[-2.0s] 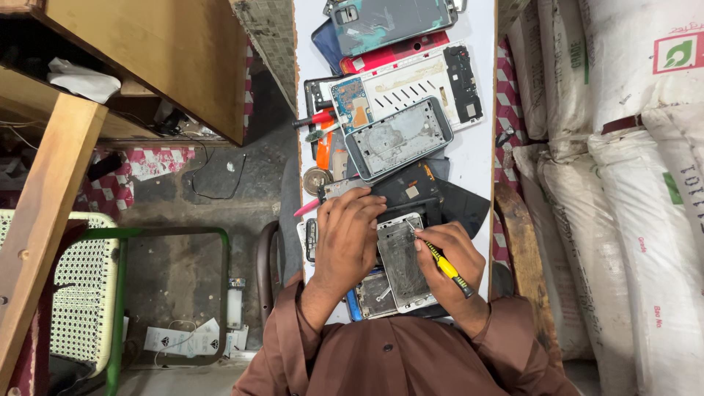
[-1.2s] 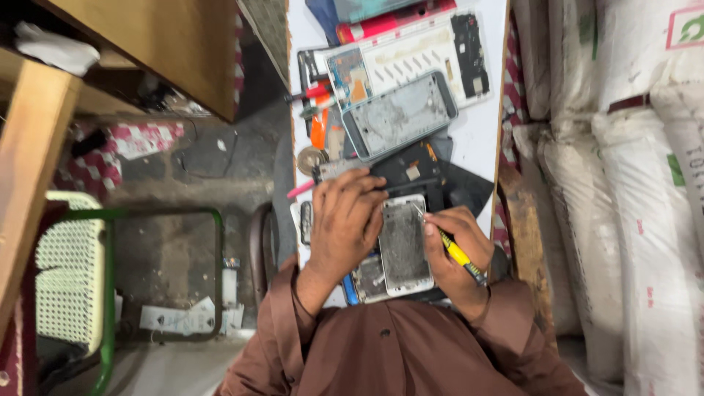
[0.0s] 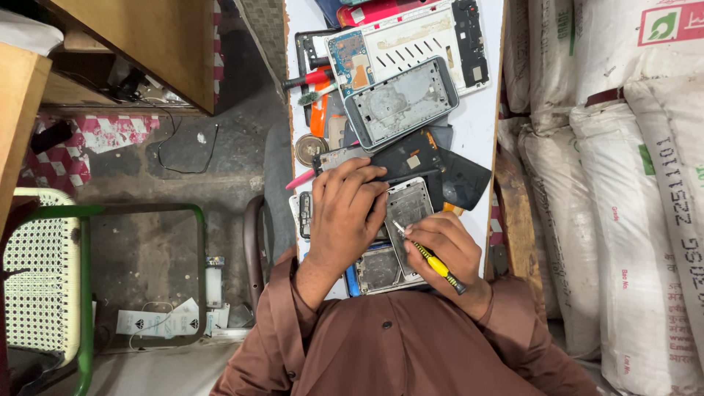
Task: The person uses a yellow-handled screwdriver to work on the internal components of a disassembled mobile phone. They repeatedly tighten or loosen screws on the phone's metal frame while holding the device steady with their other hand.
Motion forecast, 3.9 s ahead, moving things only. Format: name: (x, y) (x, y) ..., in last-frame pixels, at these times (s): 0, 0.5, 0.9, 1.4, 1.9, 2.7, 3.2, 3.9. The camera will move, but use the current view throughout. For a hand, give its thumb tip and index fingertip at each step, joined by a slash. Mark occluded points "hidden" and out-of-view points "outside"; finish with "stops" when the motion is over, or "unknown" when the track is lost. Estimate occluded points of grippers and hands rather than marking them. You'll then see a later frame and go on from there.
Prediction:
right hand: (407, 241)/(409, 234) (417, 236)/(419, 229) (413, 238)/(417, 235) (419, 235)/(423, 229) (405, 246)/(408, 241) (412, 232)/(415, 224) (407, 233)/(411, 227) (406, 236)/(408, 227)

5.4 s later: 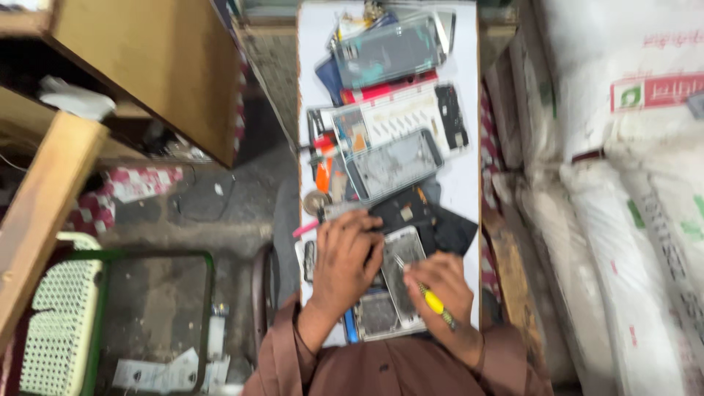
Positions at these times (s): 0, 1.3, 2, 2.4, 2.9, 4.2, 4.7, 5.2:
right hand: (408, 279)/(409, 270) (404, 270)/(407, 260) (410, 264)/(413, 257) (408, 267)/(411, 258) (405, 271)/(407, 262) stops

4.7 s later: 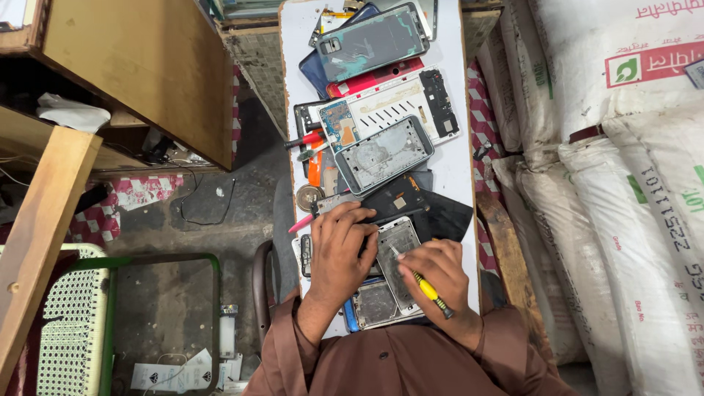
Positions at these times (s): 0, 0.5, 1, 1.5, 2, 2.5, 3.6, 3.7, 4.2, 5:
right hand: (401, 267)/(401, 259) (398, 269)/(400, 256) (407, 259)/(411, 248) (404, 261)/(407, 247) (396, 267)/(399, 253) (402, 268)/(403, 256) (403, 266)/(403, 253) (410, 261)/(410, 248) stops

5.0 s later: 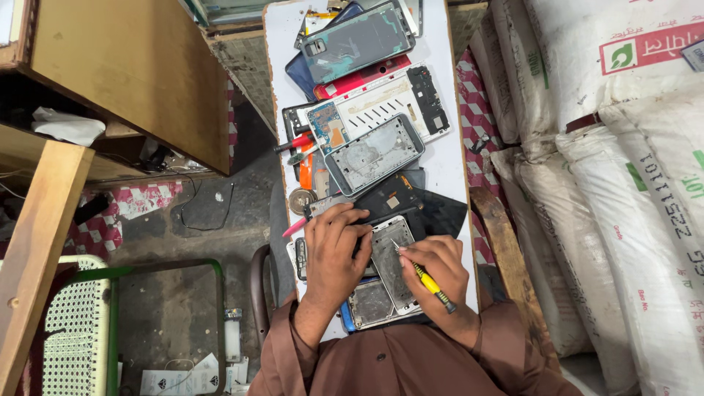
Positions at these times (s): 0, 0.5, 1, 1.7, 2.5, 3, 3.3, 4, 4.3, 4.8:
yellow-handled screwdriver: (428, 282) (427, 281) (426, 281) (421, 284) (420, 279) (421, 283) (421, 281) (431, 283) (436, 287) (432, 295)
right hand: (403, 260)/(404, 251) (407, 258)/(406, 247) (404, 258)/(404, 247) (399, 261)/(400, 251) (400, 256)/(402, 243) (400, 259)/(402, 248) (401, 262)/(403, 249) (407, 261)/(408, 252) (406, 271)/(413, 257) (407, 270)/(411, 263)

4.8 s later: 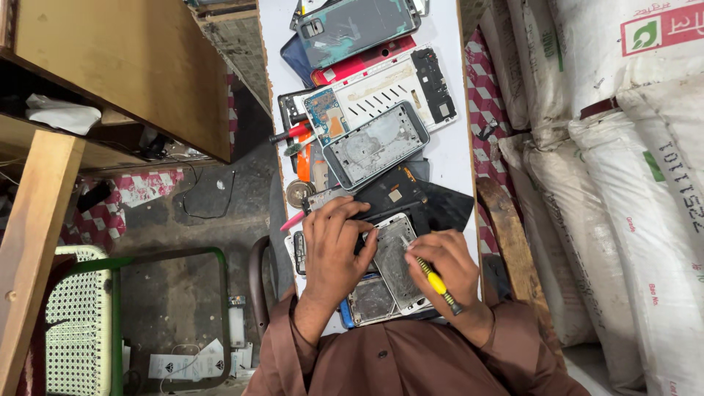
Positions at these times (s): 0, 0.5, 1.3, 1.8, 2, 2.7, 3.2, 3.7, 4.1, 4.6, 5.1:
right hand: (409, 256)/(414, 249) (408, 250)/(412, 243) (406, 251)/(412, 243) (398, 255)/(403, 248) (399, 255)/(403, 247) (397, 259)/(400, 254) (396, 260)/(398, 252) (404, 257)/(406, 247) (393, 260)/(395, 252) stops

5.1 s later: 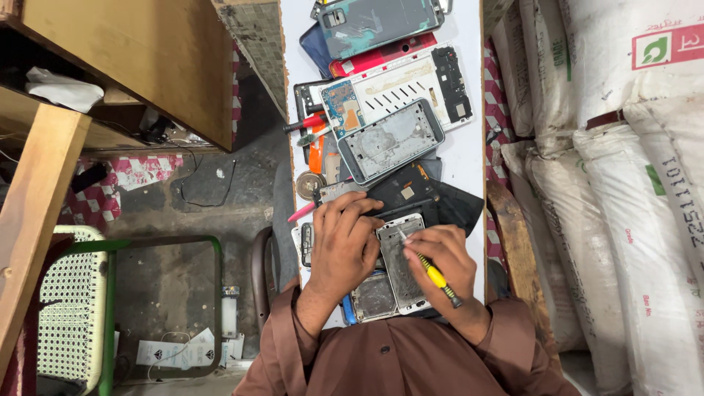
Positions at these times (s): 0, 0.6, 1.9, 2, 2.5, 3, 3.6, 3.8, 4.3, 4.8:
yellow-handled screwdriver: (435, 275) (426, 267) (420, 285) (428, 278) (424, 284) (428, 283) (421, 286) (421, 285) (429, 279) (424, 285)

